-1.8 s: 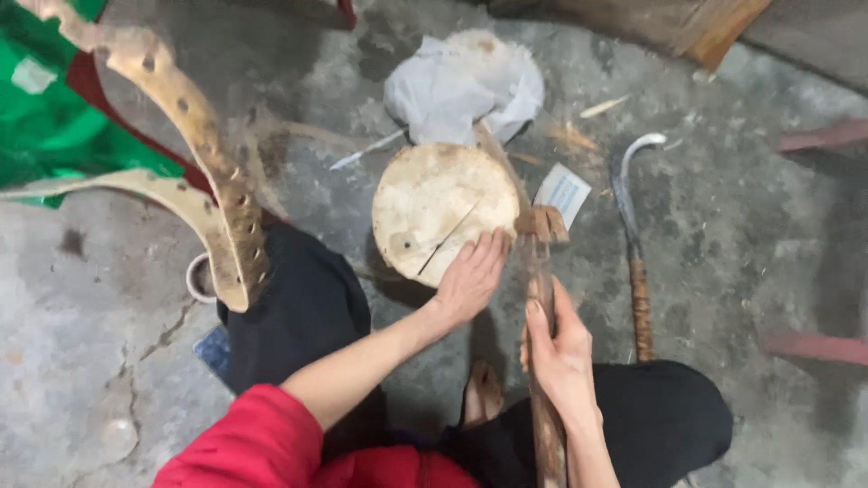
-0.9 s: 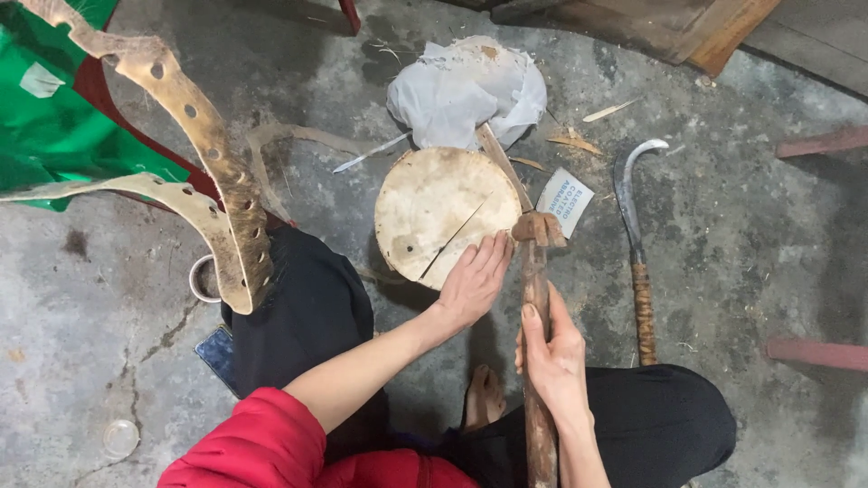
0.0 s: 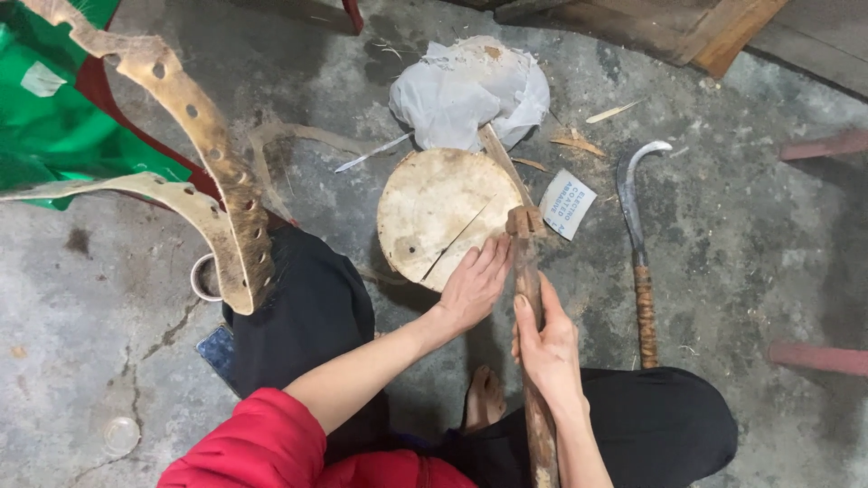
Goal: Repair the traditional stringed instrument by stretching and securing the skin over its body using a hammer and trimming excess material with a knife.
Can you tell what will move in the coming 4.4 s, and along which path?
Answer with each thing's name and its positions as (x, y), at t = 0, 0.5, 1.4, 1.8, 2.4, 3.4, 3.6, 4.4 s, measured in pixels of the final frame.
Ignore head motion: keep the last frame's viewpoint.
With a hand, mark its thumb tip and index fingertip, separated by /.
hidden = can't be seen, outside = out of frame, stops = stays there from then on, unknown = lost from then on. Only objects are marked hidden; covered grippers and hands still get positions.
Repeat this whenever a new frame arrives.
claw hammer with wooden handle: (533, 346) (537, 346) (536, 349) (556, 352) (569, 385) (537, 373) (516, 349) (495, 337)
left hand: (496, 281)/(512, 243) (497, 274)/(512, 240) (498, 277)/(513, 242) (498, 275)/(514, 242) (516, 238)/(507, 236) (509, 222)/(511, 216) (488, 199)/(494, 193) (464, 197)/(471, 191)
right hand: (520, 300)/(529, 267) (525, 308)/(547, 271) (524, 305)/(547, 271) (550, 309)/(556, 273) (564, 323)/(567, 308) (544, 311)/(549, 304) (544, 303)/(563, 304) (524, 302)/(552, 301)

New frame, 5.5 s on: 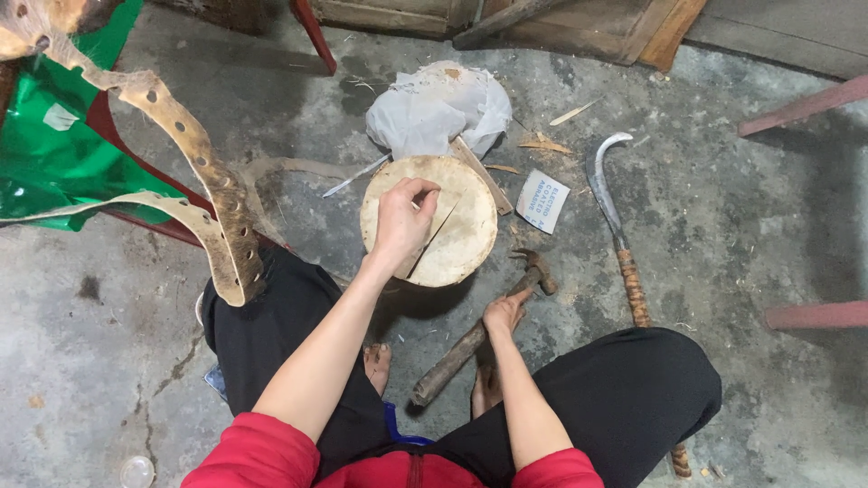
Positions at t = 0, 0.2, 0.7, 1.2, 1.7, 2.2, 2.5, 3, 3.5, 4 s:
left hand: (434, 194)/(439, 189) (435, 195)/(440, 190) (437, 197)/(442, 191) (442, 198)/(447, 193) (450, 203)/(456, 196) (484, 228)/(487, 216) stops
right hand: (495, 287)/(516, 286) (501, 299)/(528, 289) (491, 305)/(525, 290) (486, 308)/(522, 291) (496, 272)/(518, 258) (492, 226)/(494, 223) (487, 225)/(489, 223) (488, 229)/(487, 227) (488, 230)/(486, 226) (489, 233)/(492, 222)

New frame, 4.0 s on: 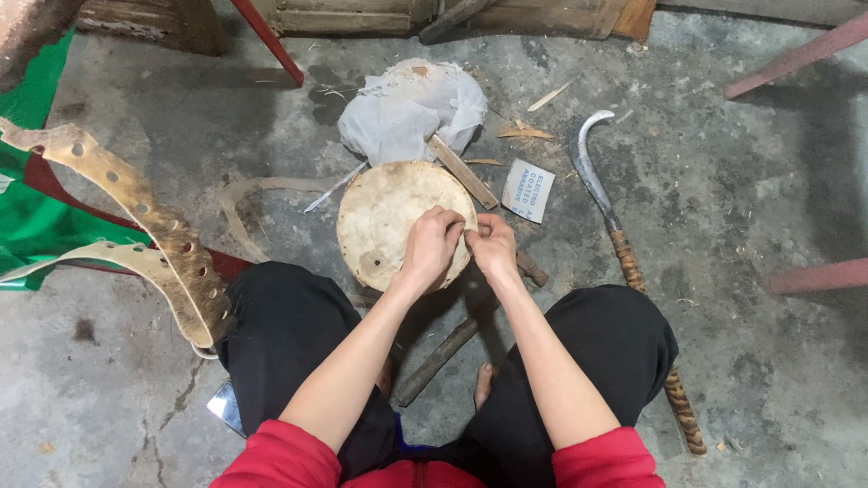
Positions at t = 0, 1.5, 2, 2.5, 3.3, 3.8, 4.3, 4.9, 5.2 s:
right hand: (469, 234)/(472, 222) (471, 223)/(472, 222) (471, 222)/(472, 222) (472, 221)/(473, 221) (470, 222)/(472, 221) (518, 241)/(498, 242) (478, 298)/(479, 299) (481, 303)/(495, 304) (481, 308)/(507, 313)

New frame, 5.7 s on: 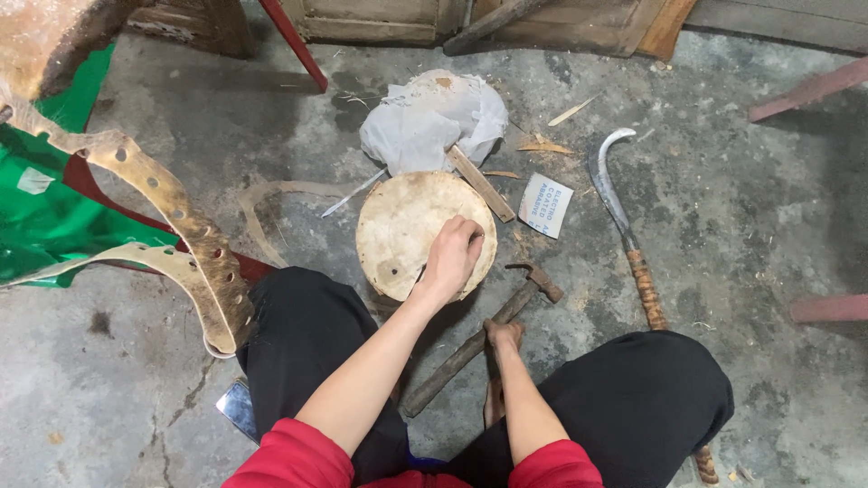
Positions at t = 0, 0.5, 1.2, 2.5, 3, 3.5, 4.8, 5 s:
claw hammer with wooden handle: (480, 338) (481, 342) (567, 345) (527, 353) (523, 352) (521, 361) (519, 353) (514, 352)
left hand: (479, 242)/(480, 239) (480, 242)/(480, 238) (479, 242)/(479, 240) (479, 237)/(478, 241) (478, 238)/(483, 227) (480, 235)/(484, 230) (467, 241)/(481, 236) (457, 242)/(479, 234)
right hand: (490, 319)/(515, 325) (493, 315)/(513, 325) (564, 281)/(555, 285) (512, 319)/(510, 321) (508, 324)/(506, 321) (503, 331)/(503, 316) (505, 322)/(502, 304) (503, 322)/(503, 301)

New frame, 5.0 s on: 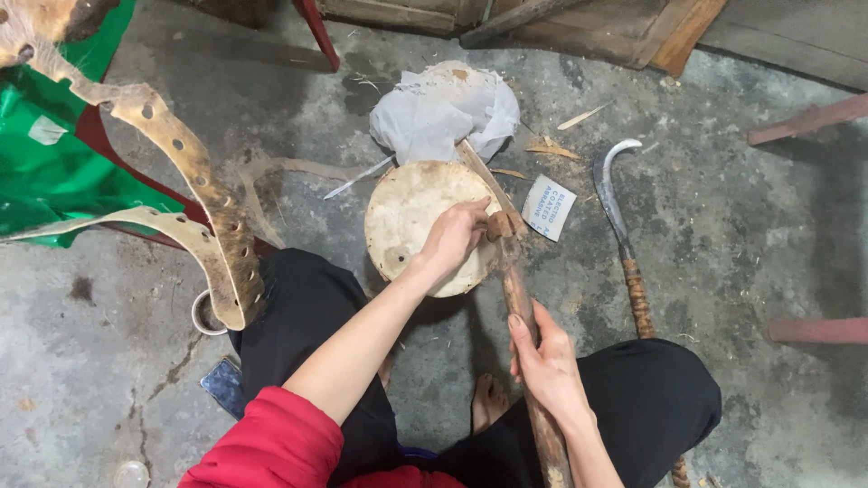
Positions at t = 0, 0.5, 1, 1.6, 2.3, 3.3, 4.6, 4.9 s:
claw hammer with wooden handle: (529, 348) (531, 348) (532, 347) (539, 345) (533, 342) (502, 333) (484, 326) (484, 326)
left hand: (465, 235)/(488, 229) (467, 236)/(490, 231) (483, 232)/(496, 228) (476, 234)/(495, 223) (488, 233)/(497, 227) (481, 237)/(493, 224) (479, 227)/(494, 211) (486, 236)/(489, 233)
right hand: (513, 318)/(511, 297) (518, 318)/(514, 298) (519, 318)/(528, 286) (527, 324)/(545, 288) (520, 318)/(536, 283) (531, 296)/(551, 300) (494, 235)/(497, 234) (498, 237)/(512, 217)

